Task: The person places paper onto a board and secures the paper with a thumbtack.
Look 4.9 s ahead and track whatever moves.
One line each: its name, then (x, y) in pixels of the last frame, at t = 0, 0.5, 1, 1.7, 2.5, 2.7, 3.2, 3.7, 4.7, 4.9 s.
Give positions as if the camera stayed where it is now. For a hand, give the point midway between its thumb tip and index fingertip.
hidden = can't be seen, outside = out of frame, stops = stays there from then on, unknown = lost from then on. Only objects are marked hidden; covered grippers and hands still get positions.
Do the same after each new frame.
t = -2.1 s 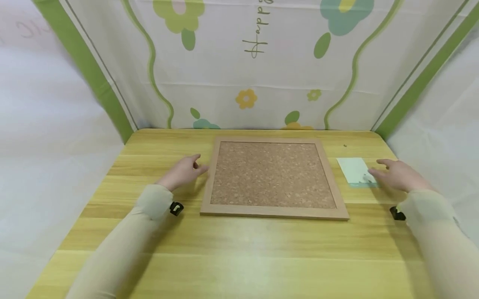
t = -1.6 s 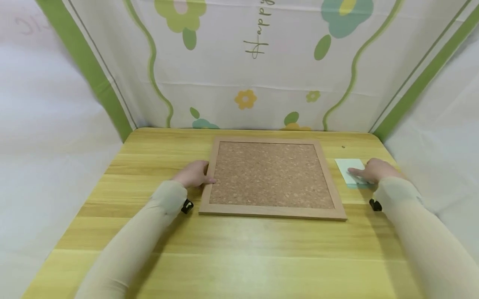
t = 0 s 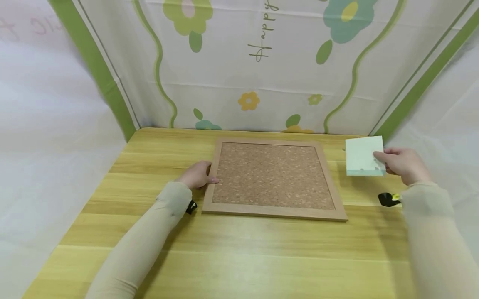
pale green note paper: (343, 166) (328, 154) (289, 164) (266, 170) (254, 171) (254, 172) (257, 171) (260, 173) stops
left hand: (217, 176) (217, 177) (215, 171) (243, 165) (242, 175) (243, 176) (243, 171) (252, 170) (253, 172) unknown

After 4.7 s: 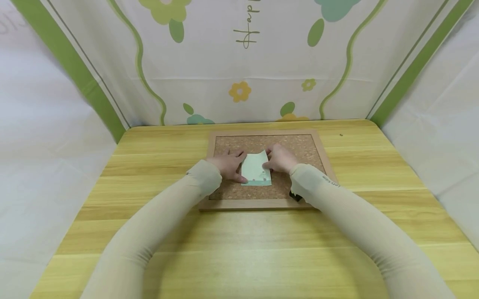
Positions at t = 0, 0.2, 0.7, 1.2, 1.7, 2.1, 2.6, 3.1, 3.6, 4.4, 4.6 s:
small metal thumbtack: (341, 135) (341, 135) (341, 135) (341, 135) (341, 135) (339, 134) (341, 132) (337, 125) (320, 134) (281, 163) (277, 166)
right hand: (264, 161) (264, 160) (276, 146) (341, 120) (349, 133) (345, 132) (347, 132) (343, 125) (325, 132) (284, 166) (278, 169)

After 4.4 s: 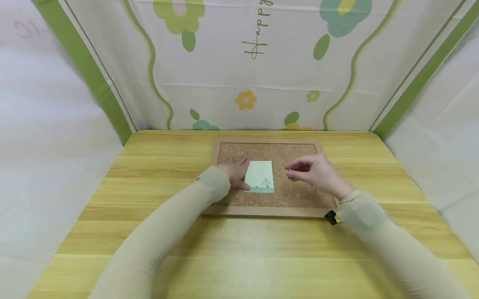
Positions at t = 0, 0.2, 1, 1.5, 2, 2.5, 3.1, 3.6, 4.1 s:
small metal thumbtack: (287, 170) (282, 174) (269, 178) (268, 171) (268, 157) (259, 155) (262, 160) (255, 164) (258, 165)
right hand: (288, 173) (282, 176) (271, 181) (270, 172) (271, 158) (263, 157) (265, 163) (260, 166) (263, 167)

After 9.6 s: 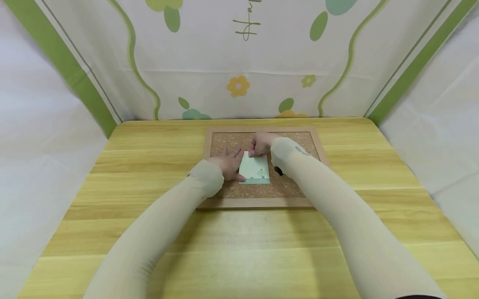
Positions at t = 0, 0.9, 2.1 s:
right hand: (252, 155) (250, 154) (284, 139)

